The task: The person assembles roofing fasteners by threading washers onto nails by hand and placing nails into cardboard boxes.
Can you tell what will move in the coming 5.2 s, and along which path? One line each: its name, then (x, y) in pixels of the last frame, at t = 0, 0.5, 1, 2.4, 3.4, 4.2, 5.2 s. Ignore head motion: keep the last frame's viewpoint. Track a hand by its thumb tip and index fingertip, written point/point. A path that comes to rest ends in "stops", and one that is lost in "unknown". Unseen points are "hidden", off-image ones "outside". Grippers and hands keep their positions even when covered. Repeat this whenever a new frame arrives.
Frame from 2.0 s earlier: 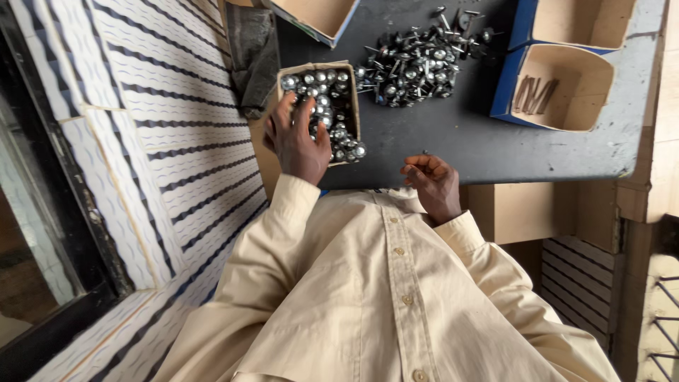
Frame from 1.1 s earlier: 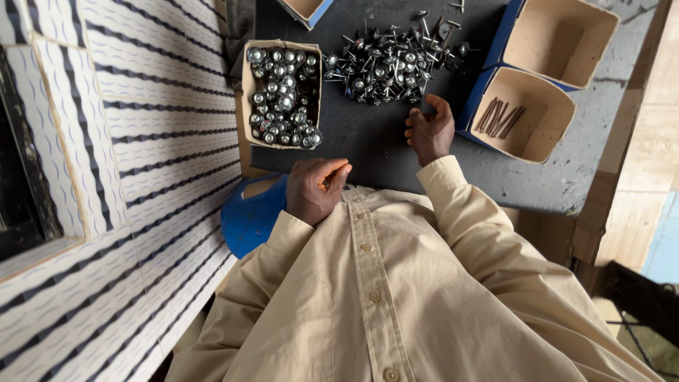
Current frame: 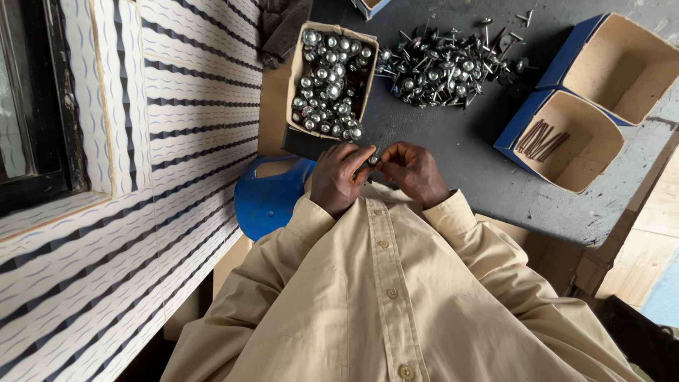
silver roofing nail: (373, 160) (337, 135) (317, 109) hidden hidden hidden hidden
silver roofing nail: hidden hidden hidden hidden (428, 134) (368, 163) (340, 82)
left hand: (369, 170)/(373, 147) (343, 145)/(335, 121) (323, 116)/(316, 103) (377, 139)/(362, 145) (371, 170)/(366, 164) (365, 176)/(370, 155) (343, 93)/(344, 70)
right hand: (384, 165)/(383, 164) (367, 152)/(369, 152) (380, 156)/(381, 156) (435, 142)/(445, 132) (436, 138)/(437, 132) (377, 167)/(381, 158) (397, 170)/(399, 166)

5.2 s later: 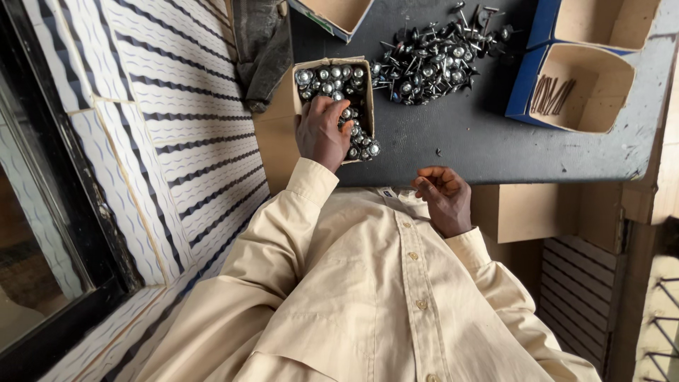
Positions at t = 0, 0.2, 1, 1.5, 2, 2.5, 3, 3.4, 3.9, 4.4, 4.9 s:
silver roofing nail: hidden hidden hidden hidden hidden hidden (459, 93) (463, 93) (476, 113) (435, 154) (393, 162)
left hand: (351, 123)/(346, 104) (351, 123)/(346, 104) (343, 124)/(339, 103) (348, 124)/(335, 109) (370, 128)/(366, 127) (413, 172)/(398, 178) (416, 179)/(402, 186) (415, 175)/(402, 182) (421, 169)/(406, 174) (429, 157)/(429, 136) (391, 169)/(397, 152)
right hand: (421, 179)/(421, 173) (421, 177)/(420, 172) (433, 171)/(432, 166) (439, 168)/(438, 164) (447, 157)/(445, 153) (464, 96)/(471, 88) (457, 100)/(459, 94) (460, 96)/(464, 93) (481, 122)/(481, 121) (439, 164)/(445, 160) (397, 171)/(407, 158)

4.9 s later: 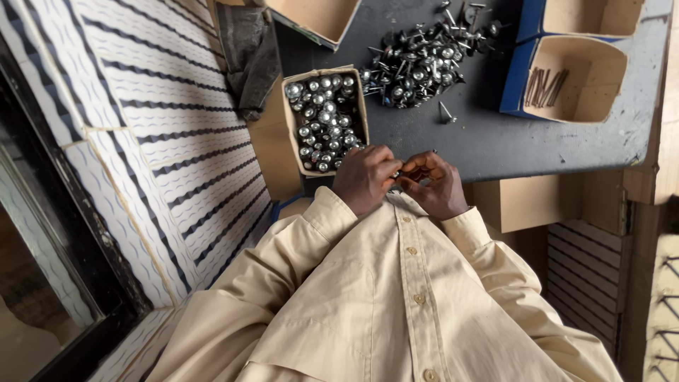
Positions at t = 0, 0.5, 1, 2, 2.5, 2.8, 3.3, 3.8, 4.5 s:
silver roofing nail: (396, 174) (319, 114) (325, 113) hidden hidden hidden hidden hidden hidden
silver roofing nail: (448, 114) (448, 114) (448, 114) (448, 114) (421, 173) (421, 173) (414, 176) (391, 158) (320, 98)
left hand: (394, 181)/(399, 164) (327, 119)/(318, 109) (333, 116)/(327, 107) (383, 160)/(382, 152) (398, 179)/(396, 171) (414, 189)/(413, 173) (421, 194)/(417, 174) (398, 170)/(388, 149) (325, 107)/(318, 95)
right hand: (400, 182)/(409, 169) (399, 169)/(400, 164) (408, 177)/(408, 171) (453, 134)/(456, 112) (427, 181)/(424, 174) (430, 183)/(430, 170) (427, 180)/(425, 173) (428, 172)/(424, 165) (423, 171)/(422, 166)

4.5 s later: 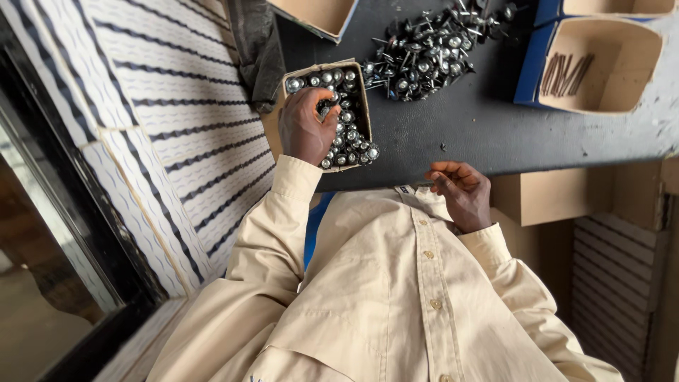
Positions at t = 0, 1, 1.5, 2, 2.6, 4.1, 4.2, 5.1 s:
silver roofing nail: (332, 101) (350, 118) hidden hidden hidden hidden hidden hidden
silver roofing nail: hidden hidden hidden (487, 78) (466, 117) (331, 108) (338, 109) hidden
left hand: (337, 110)/(330, 99) (361, 123)/(355, 120) (394, 140)/(392, 137) (443, 171)/(435, 177) (428, 172)/(422, 174) (337, 120)/(325, 99) (342, 119)/(332, 99) (420, 160)/(410, 161)
right hand: (436, 173)/(436, 167) (454, 169)/(452, 162) (471, 154)/(470, 147) (490, 80)/(491, 65) (476, 122)/(475, 108) (439, 167)/(438, 158) (438, 167)/(437, 158) (453, 159)/(450, 151)

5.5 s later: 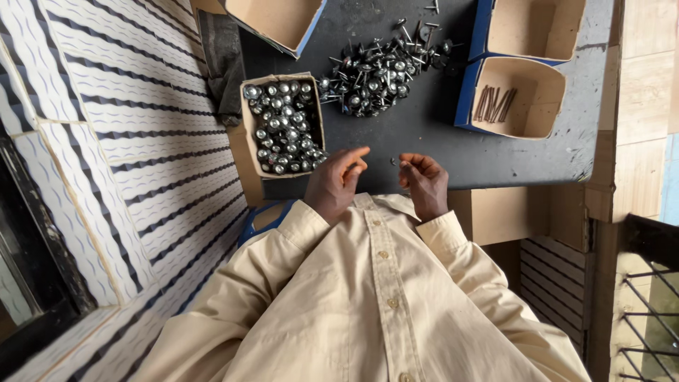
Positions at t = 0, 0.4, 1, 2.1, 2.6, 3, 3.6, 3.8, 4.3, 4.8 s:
silver roofing nail: hidden hidden (392, 138) (363, 188) (284, 157) (272, 116) (275, 107) hidden hidden hidden
left hand: (362, 163)/(366, 154) (365, 180)/(363, 166) (345, 206)/(341, 195) (361, 200)/(364, 179) (305, 157)/(292, 147) (282, 121)/(271, 108) (280, 111)/(273, 102) (277, 117)/(273, 109) (324, 158)/(320, 152) (333, 180)/(327, 173)
right hand: (404, 162)/(402, 159) (404, 109)/(412, 96) (400, 143)/(402, 143) (375, 186)/(372, 184) (371, 172)/(369, 169) (371, 179)/(371, 175) (370, 174)/(369, 172) (379, 164)/(378, 162) (412, 125)/(415, 112) (407, 99)/(412, 97)

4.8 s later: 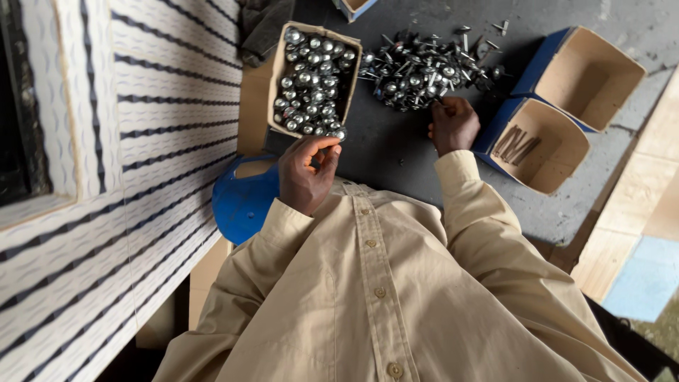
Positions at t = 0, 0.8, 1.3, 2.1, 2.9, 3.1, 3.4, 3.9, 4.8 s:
silver roofing nail: (436, 101) (355, 166) (293, 130) (298, 125) hidden hidden hidden hidden hidden
silver roofing nail: hidden hidden hidden hidden hidden hidden (412, 109) (401, 133) (275, 117)
left hand: (340, 148)/(337, 138) (351, 175)/(358, 153) (303, 141)/(292, 117) (302, 137)/(298, 112) (304, 127)/(304, 112) (318, 129)/(315, 119) (341, 152)/(338, 141) (336, 163)/(333, 151) (290, 125)/(275, 106)
right hand: (436, 101)/(440, 101) (364, 170)/(364, 163) (362, 158)/(361, 152) (366, 160)/(366, 156) (400, 159)/(400, 154) (416, 132)/(421, 124) (411, 115)/(420, 101) (408, 133)/(409, 131) (364, 153)/(365, 147)

